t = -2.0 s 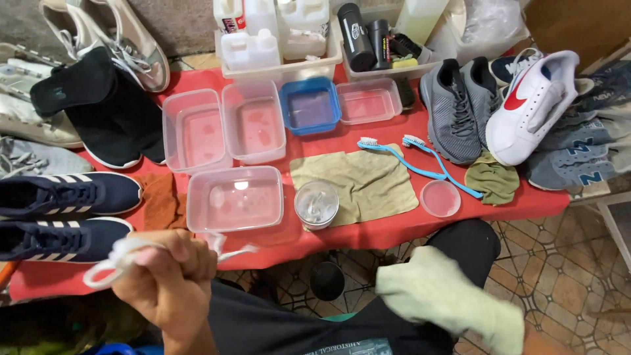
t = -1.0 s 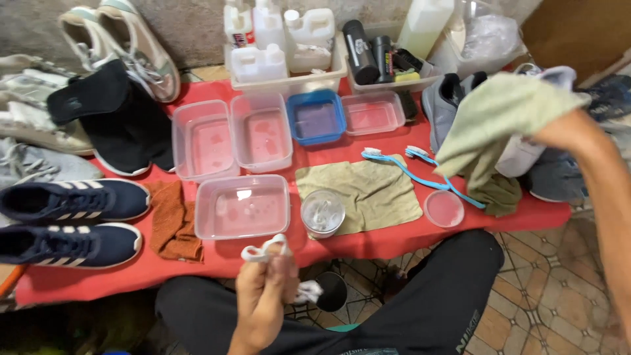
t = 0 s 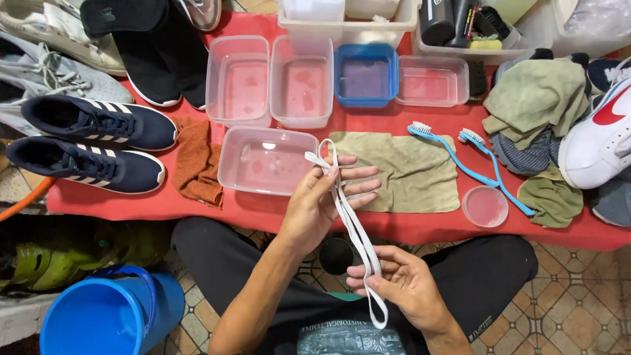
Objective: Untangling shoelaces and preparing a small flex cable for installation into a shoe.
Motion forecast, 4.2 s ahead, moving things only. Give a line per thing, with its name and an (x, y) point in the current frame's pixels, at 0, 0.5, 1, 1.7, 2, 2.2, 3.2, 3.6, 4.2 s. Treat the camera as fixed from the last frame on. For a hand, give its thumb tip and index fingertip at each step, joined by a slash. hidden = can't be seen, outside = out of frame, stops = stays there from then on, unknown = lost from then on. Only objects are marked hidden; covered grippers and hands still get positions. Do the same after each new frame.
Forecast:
white shoelace: (353, 229) (347, 228) (345, 234) (340, 246) (341, 243) (339, 240) (344, 239) (356, 260) (396, 294)
left hand: (337, 169)/(355, 162) (332, 178)/(348, 165) (329, 178)/(344, 166) (331, 217)/(339, 171) (331, 216)/(346, 176) (331, 208)/(341, 171) (321, 197)/(362, 183) (324, 217)/(333, 194) (410, 324)/(419, 280)
right hand: (367, 282)/(361, 252) (387, 264)/(358, 257) (391, 283)/(358, 249) (353, 297)/(349, 260) (346, 303)/(350, 266) (352, 295)/(349, 270) (352, 281)/(340, 269) (388, 278)/(376, 291) (410, 303)/(412, 304)

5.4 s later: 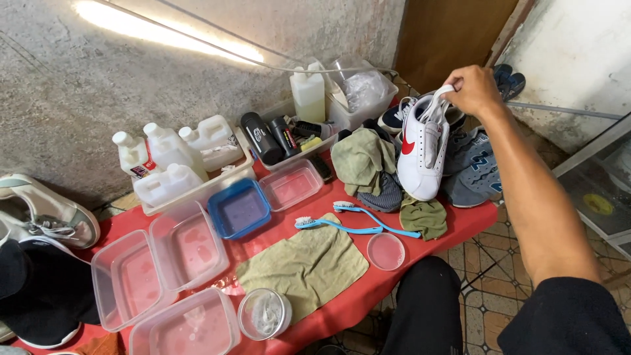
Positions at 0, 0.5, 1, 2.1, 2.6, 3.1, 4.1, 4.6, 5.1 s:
white shoelace: (265, 315) (265, 315) (265, 315) hidden outside outside outside outside outside
right hand: (441, 97)/(443, 88) (447, 115)/(454, 88) (353, 202)/(350, 200) (269, 298)/(280, 298) outside outside (203, 343)/(214, 350) (208, 340)/(224, 346) outside

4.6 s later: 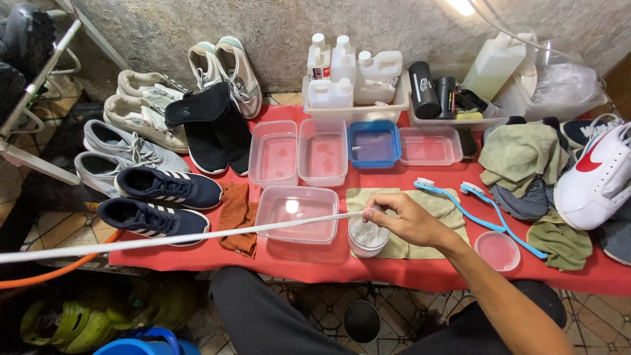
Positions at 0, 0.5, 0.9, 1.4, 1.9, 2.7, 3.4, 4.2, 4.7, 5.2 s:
white shoelace: (217, 235) (260, 247) (342, 265) (311, 226) (391, 185) (458, 244) (344, 300) (368, 305) (366, 308) (364, 311)
right hand: (361, 212)/(367, 224) (353, 216)/(359, 226) (355, 223)/(358, 226) (368, 212)/(369, 224) (425, 206)/(415, 217) (427, 272)/(415, 268) (367, 314)/(373, 321) (370, 314)/(375, 315) (373, 321)/(376, 323) (374, 325)/(373, 320)

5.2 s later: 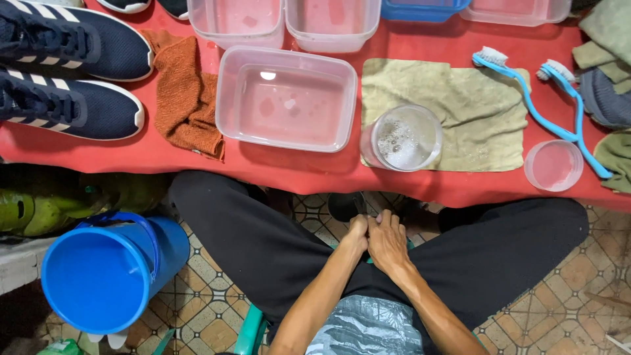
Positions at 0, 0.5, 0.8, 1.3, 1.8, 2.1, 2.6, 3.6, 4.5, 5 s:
white shoelace: (366, 221) (362, 221) (364, 223) (365, 227) (365, 227) (369, 228) (431, 270) (598, 161) (574, 155) (591, 164)
left hand: (367, 216)/(374, 219) (367, 212)/(363, 209) (365, 209)/(362, 207) (358, 207)/(357, 205) (363, 199)/(358, 196) (355, 199)/(346, 194) (417, 253)/(425, 262) (629, 94)/outside (538, 97)/(536, 98) (604, 128)/(618, 109)
right hand: (372, 231)/(371, 225) (376, 235)/(375, 236) (381, 240)/(373, 235) (386, 247)/(379, 247) (383, 241)/(379, 249) (380, 234)/(379, 241) (450, 267)/(448, 285) outside/(593, 94) outside/(617, 129) (630, 121)/(603, 140)

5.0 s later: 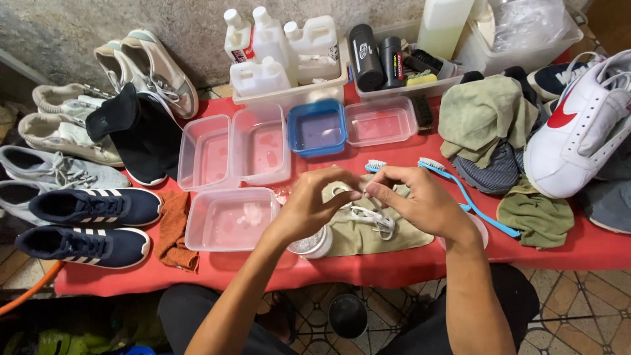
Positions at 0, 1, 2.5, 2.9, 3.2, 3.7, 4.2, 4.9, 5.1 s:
white shoelace: (367, 215) (361, 210) hidden (348, 201) (344, 203) (353, 213) (335, 202) stops
clear round plastic jar: (312, 242) (306, 230) (193, 79) (209, 98) (211, 100) (222, 108) stops
left hand: (358, 193)/(362, 181) (300, 221)/(300, 199) (178, 82)/(175, 77) (203, 105)/(195, 99) (221, 88)/(210, 85) (342, 203)/(343, 189) (325, 185)/(325, 172) (319, 184)/(323, 185) (322, 185)/(325, 186)
right hand: (366, 186)/(372, 199) (387, 173)/(393, 180) unknown

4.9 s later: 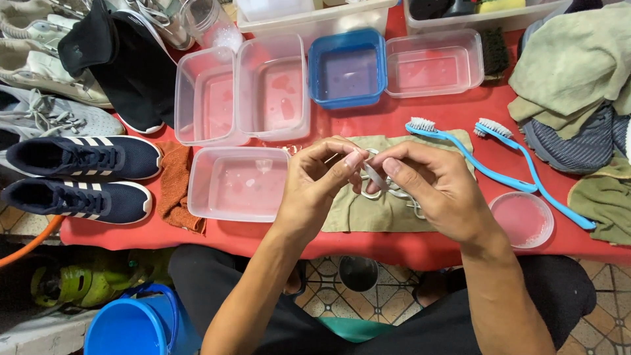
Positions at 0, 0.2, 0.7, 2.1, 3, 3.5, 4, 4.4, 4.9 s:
white shoelace: (378, 180) (379, 179) (373, 181) (368, 168) (363, 164) (367, 177) (365, 167) (379, 178) (373, 177)
left hand: (359, 157)/(362, 157) (363, 159)/(364, 158) (361, 157)/(365, 159) (342, 152)/(338, 134) (333, 148)/(332, 126) (371, 166)/(369, 169) (325, 141)/(323, 144) (359, 166)/(360, 153) (372, 168)/(367, 177)
right hand: (385, 159)/(366, 169) (388, 161)/(372, 174) (372, 171)/(367, 186) (383, 169)/(377, 180) (385, 167)/(378, 179) (381, 169)/(379, 181) (383, 170)/(377, 184) (389, 167)/(382, 177) (378, 174)/(378, 185)

